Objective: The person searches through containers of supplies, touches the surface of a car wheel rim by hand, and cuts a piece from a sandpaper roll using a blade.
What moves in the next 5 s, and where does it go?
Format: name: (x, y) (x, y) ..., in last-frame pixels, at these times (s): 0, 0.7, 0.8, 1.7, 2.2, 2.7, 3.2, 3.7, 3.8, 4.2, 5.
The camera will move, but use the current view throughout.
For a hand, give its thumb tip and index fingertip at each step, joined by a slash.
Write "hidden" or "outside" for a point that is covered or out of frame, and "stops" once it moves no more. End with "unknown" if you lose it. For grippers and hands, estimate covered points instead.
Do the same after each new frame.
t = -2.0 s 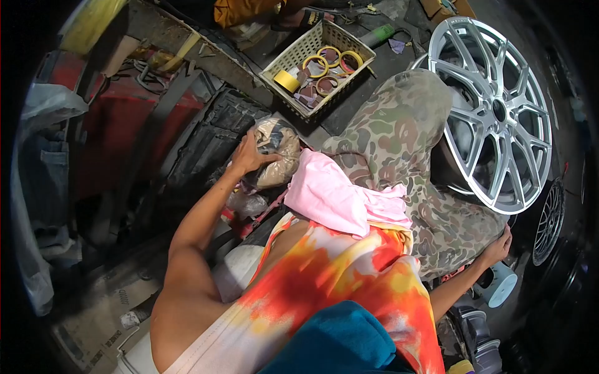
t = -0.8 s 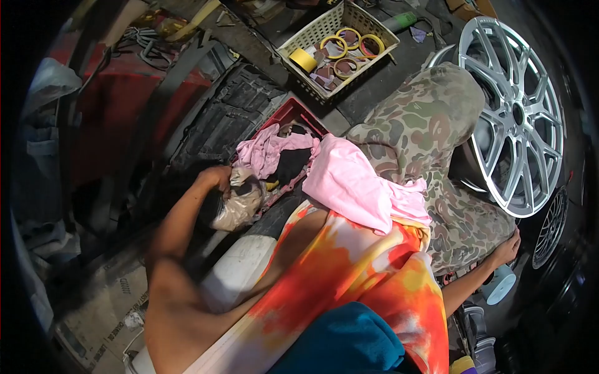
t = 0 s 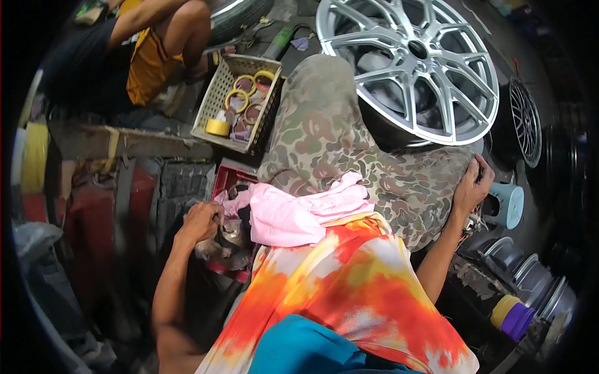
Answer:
tan and black plastic bag bundle: (223, 243) (227, 191) (227, 191) hidden hidden hidden hidden hidden hidden hidden hidden
yellow sandpaper scrap: hidden hidden hidden hidden (435, 212) (410, 207) (420, 208) (395, 223) (391, 225) (372, 235) (372, 235)
left hand: (214, 219)/(218, 218) (316, 175)/(319, 131) (310, 174)/(300, 123) (411, 116)/(412, 101) (392, 127)/(401, 118) (386, 109)/(399, 102) (353, 62)/(354, 57) (348, 59)/(342, 58) (352, 60)/(346, 58) (338, 57)/(333, 54) (352, 60)/(346, 59)
right hand: (475, 159)/(478, 155) (474, 158)/(478, 154) (473, 157)/(477, 152) (483, 163)/(487, 159) (462, 206)/(461, 205) (397, 208)/(400, 200) (410, 210)/(410, 207) (375, 234)/(377, 232) (375, 231)/(377, 229) (392, 234)/(394, 234) (454, 164)/(436, 167)

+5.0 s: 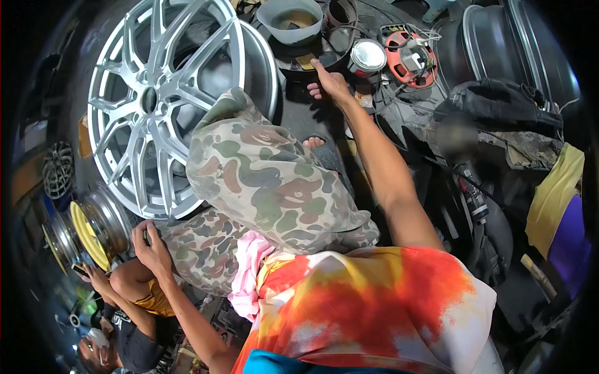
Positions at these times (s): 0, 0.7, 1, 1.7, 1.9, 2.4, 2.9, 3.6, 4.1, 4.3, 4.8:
large dark sandpaper roll: (309, 75) (321, 27) (311, 41) (312, 65) stops
dark rectangular sandpaper piece: hidden hidden hidden hidden hidden hidden (357, 110) (340, 122) (352, 104) (356, 114) (323, 124)
right hand: (312, 57)/(314, 76) (320, 10)/(321, 23) (309, 43)/(316, 48) (326, 121)/(331, 120) (317, 130)/(320, 127) (327, 105)/(331, 102) (349, 119)/(352, 121) (337, 124)/(337, 132) (347, 111)/(351, 119) (353, 125)/(353, 133) (327, 143)/(334, 145)

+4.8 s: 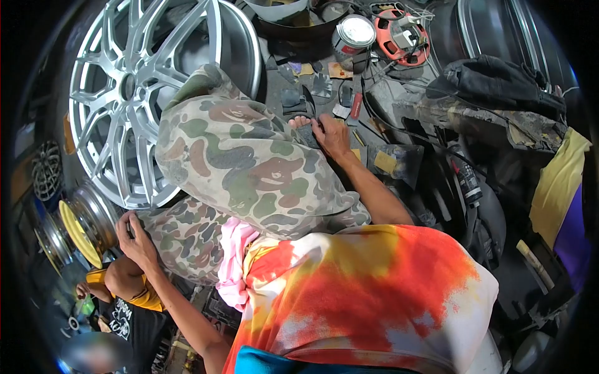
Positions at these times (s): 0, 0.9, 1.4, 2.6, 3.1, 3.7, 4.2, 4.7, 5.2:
dark rectangular sandpaper piece: (309, 102) (324, 103) (324, 103) hidden hidden hidden hidden hidden hidden
right hand: (314, 121)/(321, 123) (332, 118)/(342, 121) (348, 111)/(360, 112) (344, 138)/(350, 135) (356, 113)/(361, 110) unknown

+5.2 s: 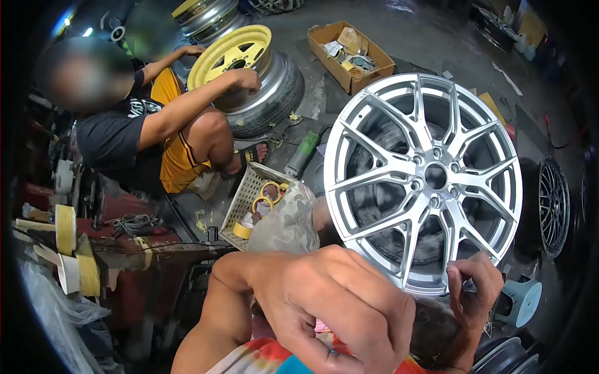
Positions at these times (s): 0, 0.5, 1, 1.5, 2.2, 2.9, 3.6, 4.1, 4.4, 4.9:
left hand: outside/(364, 371) outside outside outside outside outside outside outside/(415, 364) (413, 354)/(428, 335) (432, 310)/(444, 297)
right hand: (450, 263)/(455, 265) (450, 263)/(454, 265) (448, 259)/(453, 262) (445, 258)/(451, 260) (446, 261)/(452, 264) (448, 270)/(454, 270) (441, 269)/(447, 267) (439, 278)/(452, 276) (510, 362)/(495, 322) (486, 310)/(496, 311)

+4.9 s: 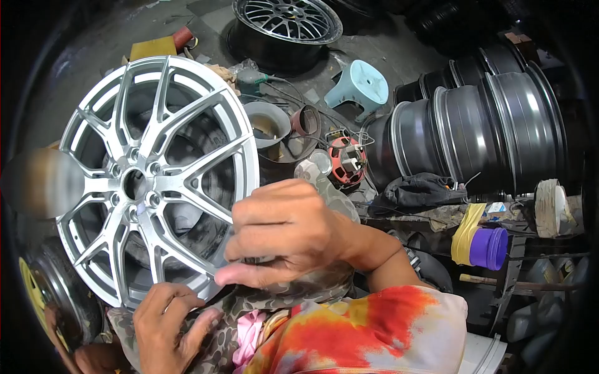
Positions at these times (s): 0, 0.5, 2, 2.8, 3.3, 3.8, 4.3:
left hand: (215, 316)/(198, 306) (183, 311)/(169, 297) (190, 344)/(173, 335) (196, 347)/(178, 337) (197, 346)/(179, 338) (198, 345)/(178, 336) (195, 342)/(178, 333)
right hand: (225, 276)/(244, 251) (198, 271)/(226, 247) (166, 304)/(171, 297) (160, 299)/(164, 295) (159, 299)/(163, 294) (157, 304)/(164, 292) (158, 297)/(162, 292)

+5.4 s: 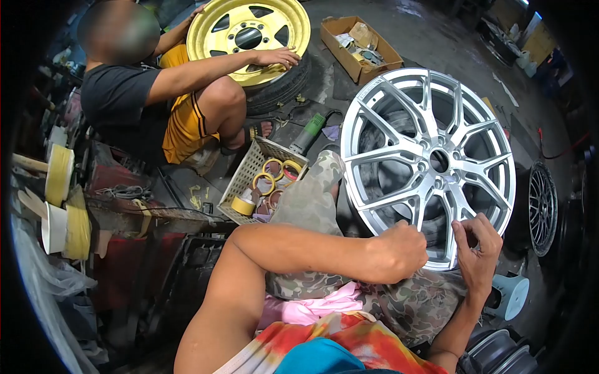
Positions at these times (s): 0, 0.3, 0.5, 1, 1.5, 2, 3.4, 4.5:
tan and black plastic bag bundle: hidden hidden hidden hidden (240, 272) (240, 272) (225, 318) (219, 320)
left hand: (403, 274)/(400, 258) (401, 274)/(399, 257) (401, 274)/(399, 256) (416, 261)/(411, 249) (261, 171)/(253, 169) (256, 207)/(255, 207) (220, 319)/(220, 316) (226, 274)/(242, 260)
right hand: (456, 222)/(464, 228) (456, 222)/(461, 228) (455, 222)/(461, 228) (457, 223)/(463, 226) (453, 213)/(457, 218) (435, 210)/(445, 215) (430, 214)/(434, 217) (424, 209)/(433, 212)

